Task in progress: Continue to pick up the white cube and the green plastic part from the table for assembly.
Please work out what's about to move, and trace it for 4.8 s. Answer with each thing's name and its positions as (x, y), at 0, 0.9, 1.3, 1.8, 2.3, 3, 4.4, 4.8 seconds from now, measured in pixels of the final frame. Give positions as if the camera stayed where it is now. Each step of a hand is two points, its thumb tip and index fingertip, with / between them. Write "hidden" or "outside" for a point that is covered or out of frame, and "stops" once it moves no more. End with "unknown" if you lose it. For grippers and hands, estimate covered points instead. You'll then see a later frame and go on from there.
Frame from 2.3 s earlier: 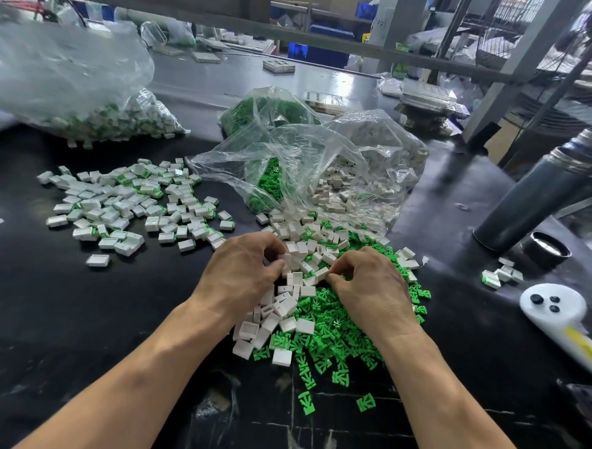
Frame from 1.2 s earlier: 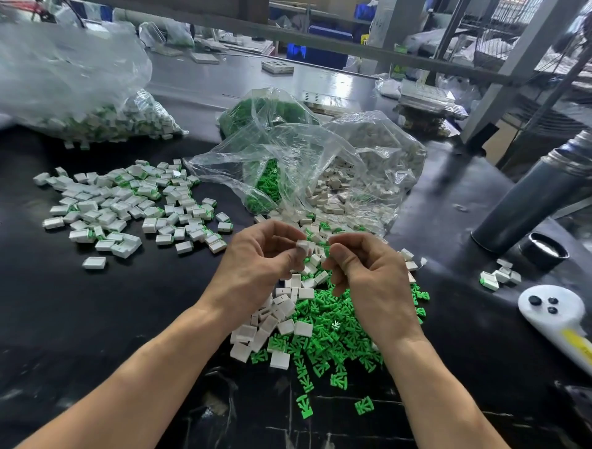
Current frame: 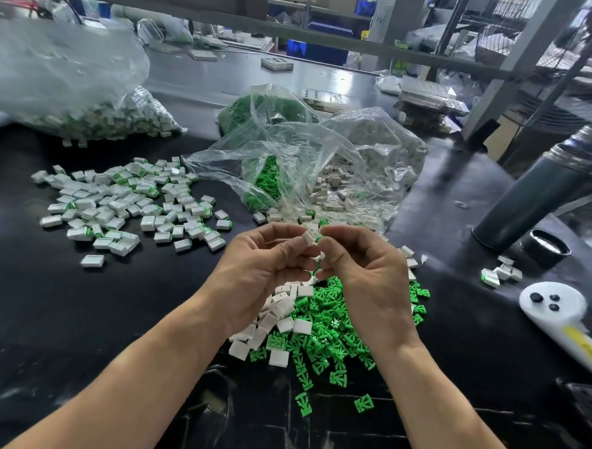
white plastic cube: (309, 238) (309, 248) (304, 242) (307, 248) (305, 255) (309, 244) hidden hidden
green plastic clip: (318, 238) (315, 247) (312, 243) (314, 247) (312, 255) (316, 244) hidden hidden
left hand: (303, 243)/(308, 236) (309, 251)/(307, 244) (308, 245)/(307, 239) (303, 253)/(308, 249) (297, 262)/(309, 257) (307, 251)/(310, 247) (331, 258)/(327, 255) (329, 258)/(325, 255)
right hand: (320, 241)/(322, 232) (319, 246)/(318, 249) (314, 251)/(315, 244) (314, 256)/(316, 253) (312, 262)/(311, 260) (322, 247)/(317, 243) (338, 231)/(302, 271) (337, 229)/(307, 275)

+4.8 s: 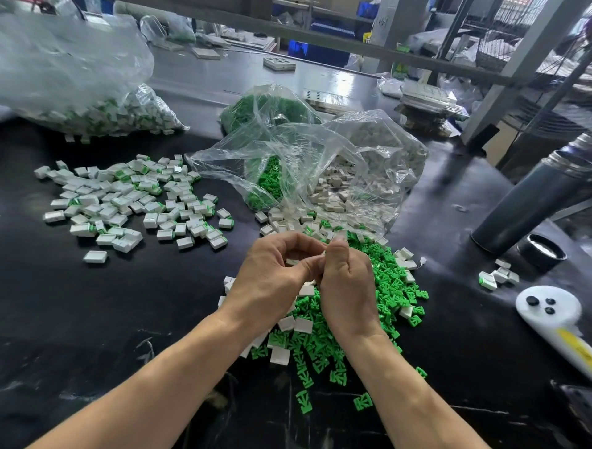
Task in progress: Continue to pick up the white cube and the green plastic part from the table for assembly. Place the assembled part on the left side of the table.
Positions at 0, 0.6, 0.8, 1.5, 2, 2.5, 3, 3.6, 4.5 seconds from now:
white plastic cube: hidden (308, 242) (309, 245) (247, 234) (215, 229) (184, 224) stops
green plastic clip: hidden (312, 241) (313, 243) (251, 233) hidden hidden hidden hidden hidden
white plastic cube: hidden hidden hidden hidden hidden hidden (282, 267) (284, 241) (305, 251)
left hand: (331, 258)/(327, 255) (314, 249)/(310, 245) (317, 253)/(312, 240) (254, 235)/(250, 229) (191, 217)/(179, 206) (285, 266)/(287, 259) (290, 267)/(290, 261) (295, 244)/(293, 239) (314, 262)/(302, 251)
right hand: (339, 230)/(309, 274) (318, 238)/(315, 245) (317, 241)/(316, 245) (348, 238)/(339, 247) (365, 225)/(368, 271) (337, 265)/(347, 266) (341, 263)/(345, 267) (335, 263)/(343, 263) (317, 250)/(317, 244)

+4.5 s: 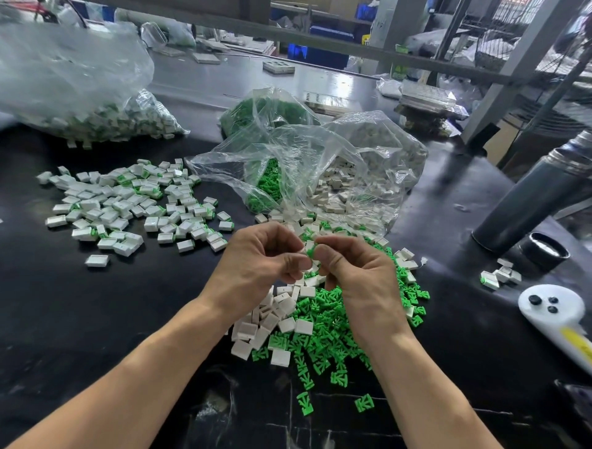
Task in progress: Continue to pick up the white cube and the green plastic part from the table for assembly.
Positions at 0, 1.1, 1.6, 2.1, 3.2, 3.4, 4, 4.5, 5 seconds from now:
white plastic cube: (304, 253) (304, 253) (304, 257) (309, 245) (317, 248) (330, 258) (329, 256) (326, 257) (319, 255)
green plastic clip: (311, 252) (309, 253) (309, 257) (316, 244) (325, 247) (337, 256) (334, 256) hidden hidden
left hand: (314, 263)/(302, 252) (303, 261)/(300, 253) (301, 266)/(301, 257) (310, 256)/(306, 246) (313, 249)/(315, 247) (327, 256)/(326, 255) (331, 262)/(330, 260) stops
right hand: (316, 251)/(316, 246) (313, 252)/(312, 253) (312, 256)/(310, 258) (320, 248)/(315, 242) (348, 225)/(308, 258) (346, 226)/(311, 277) (340, 229)/(297, 242) (341, 231)/(299, 235) (341, 235)/(299, 247)

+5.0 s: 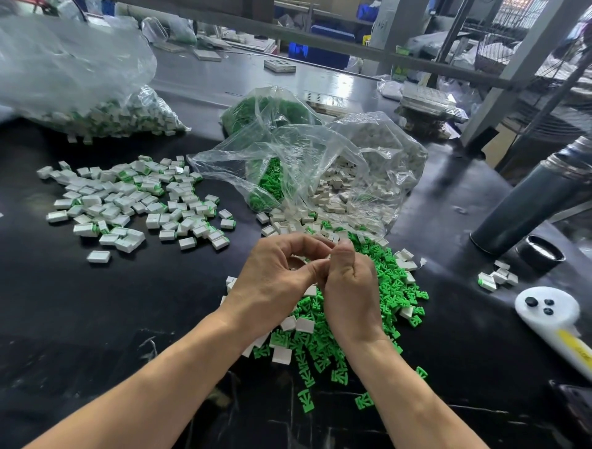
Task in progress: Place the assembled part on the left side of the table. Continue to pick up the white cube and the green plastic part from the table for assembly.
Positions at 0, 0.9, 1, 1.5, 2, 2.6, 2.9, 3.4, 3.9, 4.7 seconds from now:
white plastic cube: (323, 254) (312, 250) (313, 251) (245, 239) (220, 228) (214, 234) stops
green plastic clip: hidden (319, 248) (320, 249) (250, 238) hidden hidden hidden hidden hidden hidden
white plastic cube: hidden hidden hidden hidden hidden hidden (278, 257) (279, 253) (287, 240) (287, 241)
left hand: (332, 264)/(333, 262) (319, 259)/(316, 246) (321, 260)/(319, 250) (252, 238)/(248, 227) (233, 228)/(227, 218) (284, 259)/(295, 239) (282, 267)/(278, 252) (283, 250)/(277, 250) (291, 243)/(293, 235) (294, 248)/(298, 234)
right hand: (344, 235)/(302, 246) (320, 248)/(320, 252) (321, 247)/(321, 254) (348, 236)/(345, 258) (357, 243)/(357, 255) (337, 262)/(339, 259) (338, 260)/(341, 257) (342, 253)/(346, 256) (346, 253)/(346, 241) (339, 262)/(339, 259)

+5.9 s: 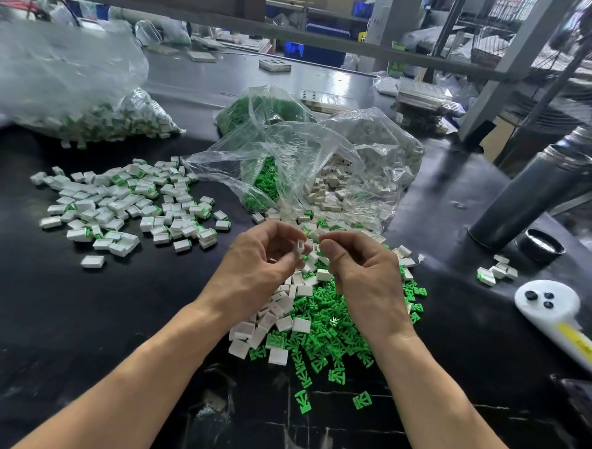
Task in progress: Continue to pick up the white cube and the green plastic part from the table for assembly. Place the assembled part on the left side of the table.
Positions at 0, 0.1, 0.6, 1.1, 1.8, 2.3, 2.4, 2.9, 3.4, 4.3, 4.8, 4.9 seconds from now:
white plastic cube: (300, 246) (302, 250) (301, 254) (300, 255) (299, 249) (298, 254) (298, 253) (306, 247) (309, 248) (322, 260) (318, 257) (313, 249)
green plastic clip: (320, 243) (317, 245) (310, 248) (308, 253) (307, 250) (306, 254) (304, 254) (315, 247) (316, 248) stops
left hand: (302, 253)/(305, 240) (305, 258)/(307, 245) (307, 260)/(308, 249) (304, 260)/(307, 250) (303, 255)/(301, 249) (296, 261)/(301, 257) (297, 260)/(300, 255) (310, 253)/(308, 249) (314, 255)/(311, 249) (329, 264)/(326, 262) (324, 261)/(321, 260) (319, 256)/(315, 253)
right hand: (323, 243)/(320, 240) (323, 243)/(321, 242) (314, 248)/(316, 244) (310, 252)/(313, 251) (310, 254)/(311, 251) (304, 263)/(305, 259) (304, 261)/(306, 258) (319, 250)/(314, 245) (335, 229)/(313, 254) (332, 236)/(296, 263) (331, 227)/(295, 264) (338, 222)/(304, 261)

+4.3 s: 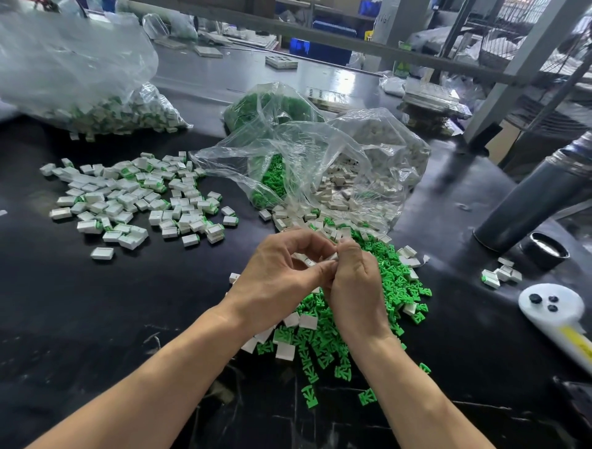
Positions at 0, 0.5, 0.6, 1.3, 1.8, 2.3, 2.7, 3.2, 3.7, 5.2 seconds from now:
white plastic cube: (331, 257) (327, 255) (323, 247) (311, 247) (218, 217) hidden hidden hidden hidden hidden
white plastic cube: hidden hidden hidden hidden (282, 253) (282, 253) (282, 253) (286, 241) (307, 240) (311, 241)
green plastic clip: hidden hidden hidden hidden hidden hidden hidden (346, 244) (330, 240) (319, 239)
left hand: (338, 262)/(335, 260) (334, 259)/(330, 258) (328, 254)/(324, 251) (320, 256)/(317, 244) (220, 220)/(217, 214) (269, 242)/(274, 235) (284, 255)/(288, 240) (290, 247)/(292, 234) (307, 248)/(313, 231) (306, 236)/(308, 233)
right hand: (341, 234)/(307, 261) (341, 225)/(304, 261) (348, 221)/(313, 259) (322, 243)/(320, 251) (338, 242)/(338, 251) (344, 262)/(344, 266) (326, 272)/(335, 277) (348, 239)/(347, 252) (335, 245)/(332, 235) (322, 247)/(325, 238)

